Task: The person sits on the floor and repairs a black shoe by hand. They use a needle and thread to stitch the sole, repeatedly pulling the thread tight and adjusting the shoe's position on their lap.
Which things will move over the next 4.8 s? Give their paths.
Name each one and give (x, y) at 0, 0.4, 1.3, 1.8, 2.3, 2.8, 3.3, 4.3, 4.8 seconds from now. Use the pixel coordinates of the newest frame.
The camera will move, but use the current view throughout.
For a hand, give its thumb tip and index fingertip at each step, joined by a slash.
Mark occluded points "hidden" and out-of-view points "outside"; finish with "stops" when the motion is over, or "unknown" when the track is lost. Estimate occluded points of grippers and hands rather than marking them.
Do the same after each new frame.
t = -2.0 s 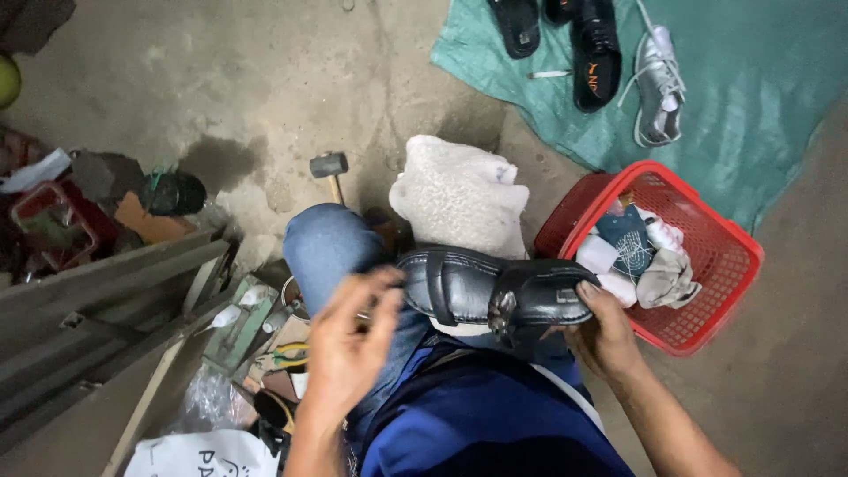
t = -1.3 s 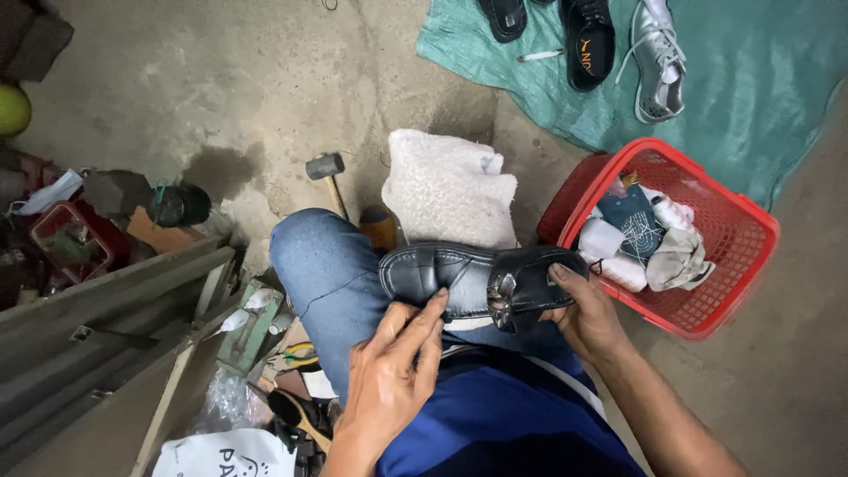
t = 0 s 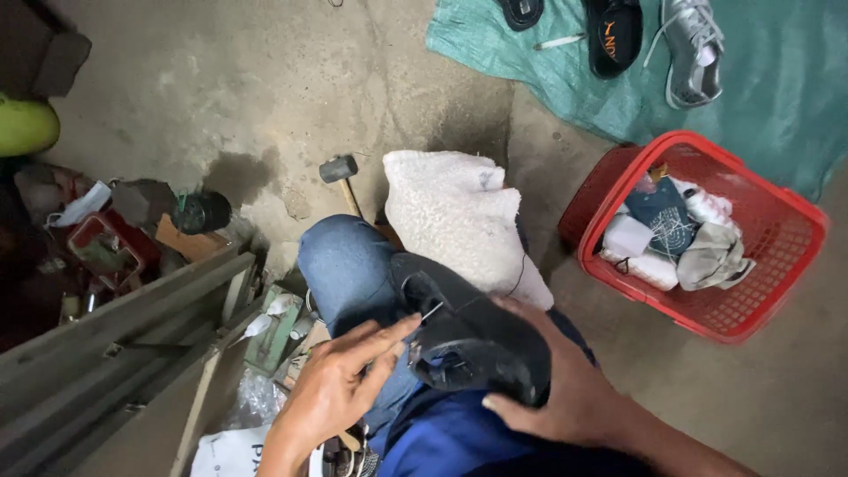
black leather sandal: (472, 331) (448, 333) (444, 332) (429, 348) (373, 372) (392, 372) (428, 358) (422, 339) (426, 330)
stitching awl with wooden handle: (408, 327) (395, 317) (396, 316) (382, 333) (381, 342) (380, 351) (379, 361) (373, 330) (386, 312)
left hand: (393, 353)/(418, 317) (380, 338)/(407, 306) (408, 316)/(418, 299) (402, 329)/(403, 314) (352, 359)/(365, 371) (356, 358)/(376, 367) (391, 345)/(413, 335) (396, 328)/(369, 339) (381, 319)/(402, 299)
right hand: (484, 399)/(492, 299) (460, 418)/(472, 305) (445, 413)/(462, 312) (439, 441)/(444, 332) outside/(338, 461) outside/(425, 413) (430, 467)/(430, 348) (432, 415)/(437, 323) (434, 425)/(447, 311)

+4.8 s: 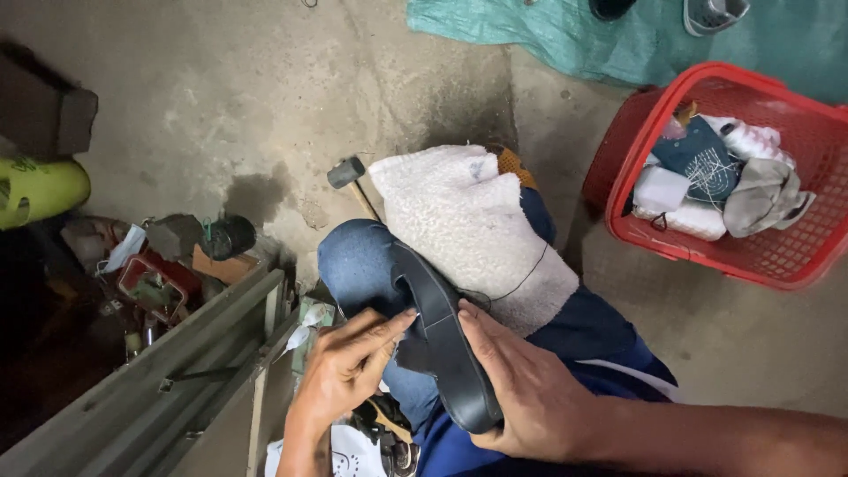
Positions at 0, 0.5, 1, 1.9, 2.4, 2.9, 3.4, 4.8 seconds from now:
black leather sandal: (447, 338) (447, 336) (431, 352) (439, 394) (439, 368) (438, 357) (448, 343) (446, 332)
stitching awl with wooden handle: (400, 329) (400, 329) (376, 357) hidden hidden hidden (412, 336) (388, 356)
black thread: (519, 284) (519, 284) (519, 284) (519, 284) (527, 271) (530, 274) (518, 347) (492, 298)
left hand: (396, 336)/(414, 313) (411, 331)/(418, 315) (398, 347)/(399, 330) (397, 383)/(413, 368) (401, 369)/(406, 357) (410, 358)/(410, 349) (421, 341)/(416, 349) (425, 358)/(385, 350)
right hand: (469, 431)/(462, 317) (475, 436)/(462, 317) (463, 456)/(430, 355) (651, 173)/(678, 121) (499, 350)/(483, 340) (511, 345)/(499, 318) (510, 385)/(496, 387) (486, 320)/(462, 294)

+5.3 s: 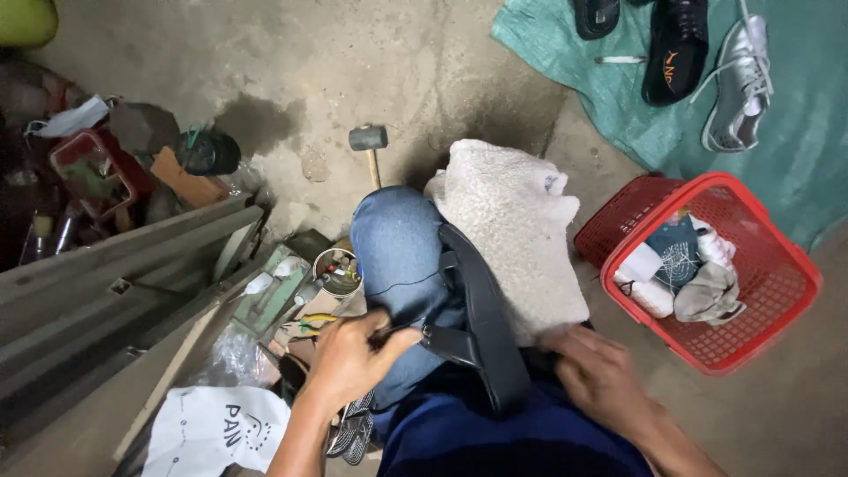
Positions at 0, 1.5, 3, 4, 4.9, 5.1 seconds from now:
black leather sandal: (480, 321) (496, 323) (499, 319) (496, 328) (507, 316) (525, 303)
stitching awl with wooden handle: (384, 337) (440, 354) (314, 375) (448, 329) (468, 337) (398, 311)
black thread: (424, 329) (468, 346) (391, 324) (443, 311) (393, 301) (393, 301)
left hand: (418, 333)/(378, 346) (476, 354)/(469, 366) (322, 378)/(330, 394) (450, 328)/(463, 317) (475, 336)/(488, 318) (398, 334)/(404, 305)
right hand: (564, 351)/(542, 347) (521, 392)/(494, 360) (505, 399)/(535, 317) (537, 415)/(547, 316) (522, 391)/(539, 320) (588, 358)/(576, 305)

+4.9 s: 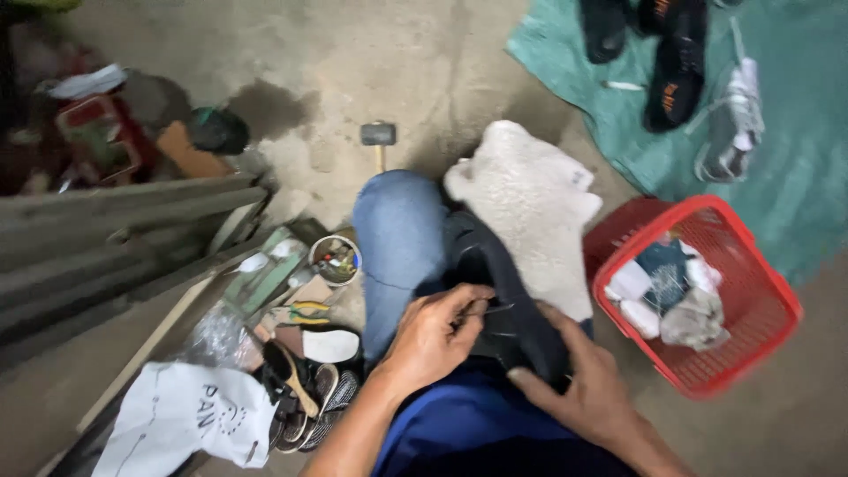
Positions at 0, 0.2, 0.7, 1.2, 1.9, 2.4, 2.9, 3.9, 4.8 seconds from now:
black leather sandal: (506, 302) (525, 289) (542, 271) (535, 279) (541, 280) (540, 278) (518, 285) (487, 298) (485, 288)
stitching awl with wooden handle: (470, 313) (408, 276) (357, 282) (551, 314) (542, 310) (536, 306) (486, 301) (455, 281) (435, 279)
left hand: (477, 312)/(491, 296) (406, 299)/(414, 272) (358, 305)/(356, 277) (532, 347)/(551, 316) (536, 332)/(552, 300) (529, 328)/(542, 296) (472, 324)/(490, 295) (427, 294)/(465, 272) (454, 283)/(452, 282)
right hand: (516, 374)/(537, 308) (584, 343)/(574, 295) (606, 297)/(601, 266) (590, 312)/(593, 270) (584, 290)/(595, 280) (582, 292)/(591, 276) (530, 315)/(574, 286) (480, 378)/(526, 294) (523, 333)/(513, 284)

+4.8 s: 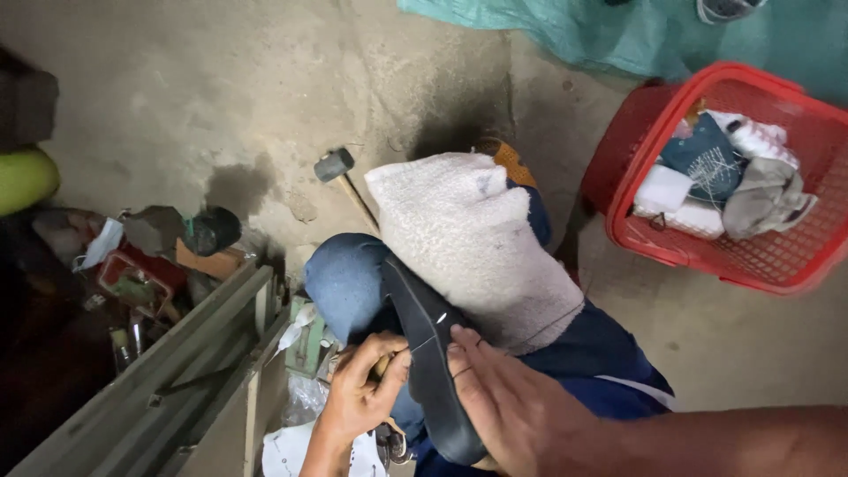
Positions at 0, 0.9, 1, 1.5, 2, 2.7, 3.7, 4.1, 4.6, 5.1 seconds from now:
black leather sandal: (432, 358) (378, 390) (385, 389) (419, 389) (403, 436) (444, 400) (444, 379) (440, 372) (449, 354) (440, 349)
stitching awl with wooden handle: (384, 362) (333, 400) (341, 400) (384, 390) (354, 452) (405, 399) (420, 379) (413, 376) (412, 371) (354, 400)
black thread: (550, 325) (550, 325) (550, 325) (550, 325) (550, 325) (499, 282) (482, 323) (489, 328) (487, 324) (400, 366)
left hand: (405, 357)/(406, 353) (343, 387)/(356, 379) (349, 387)/(359, 376) (385, 396)/(393, 385) (356, 450)/(364, 436) (408, 403)/(413, 403) (444, 408)/(435, 380) (453, 396)/(415, 385) (457, 387)/(420, 369) (383, 396)/(347, 397)
right hand: (474, 410)/(451, 354) (638, 221)/(673, 180) (579, 278)/(573, 263) (491, 384)/(481, 377) (449, 398)/(417, 355) (462, 357)/(443, 338) (492, 363)/(465, 330) (500, 372)/(478, 359) (509, 348)/(481, 341) (506, 340)/(475, 327)

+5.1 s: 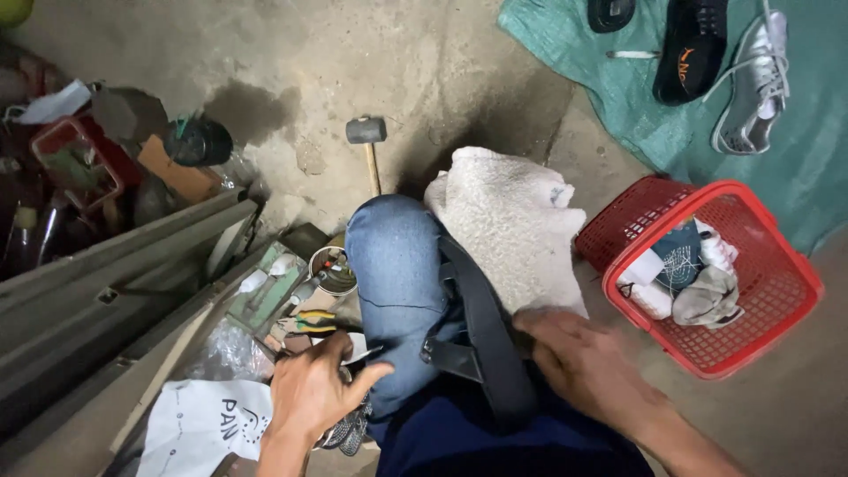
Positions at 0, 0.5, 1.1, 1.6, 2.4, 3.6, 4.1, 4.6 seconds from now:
black leather sandal: (484, 331) (481, 340) (490, 318) (491, 327) (492, 327) (490, 327) (491, 327) (502, 339)
stitching awl with wooden handle: (352, 362) (389, 345) (421, 350) (450, 366) (419, 348) (441, 364) (462, 353) (256, 390)
black thread: (404, 342) (417, 335) (445, 339) (472, 356) (453, 339) (448, 342) (481, 343) (376, 346)
left hand: (388, 365)/(341, 358) (415, 345)/(409, 351) (442, 349)/(440, 342) (481, 359)/(477, 367) (442, 339)/(452, 332) (447, 346)/(440, 337) (483, 344)/(489, 337) (288, 380)/(291, 364)
right hand: (538, 341)/(515, 322) (609, 458)/(594, 476) (540, 405)/(505, 366) (534, 404)/(502, 376) (534, 402)/(501, 373) (533, 393)/(502, 370) (535, 397)/(499, 371) (557, 368)/(578, 380)

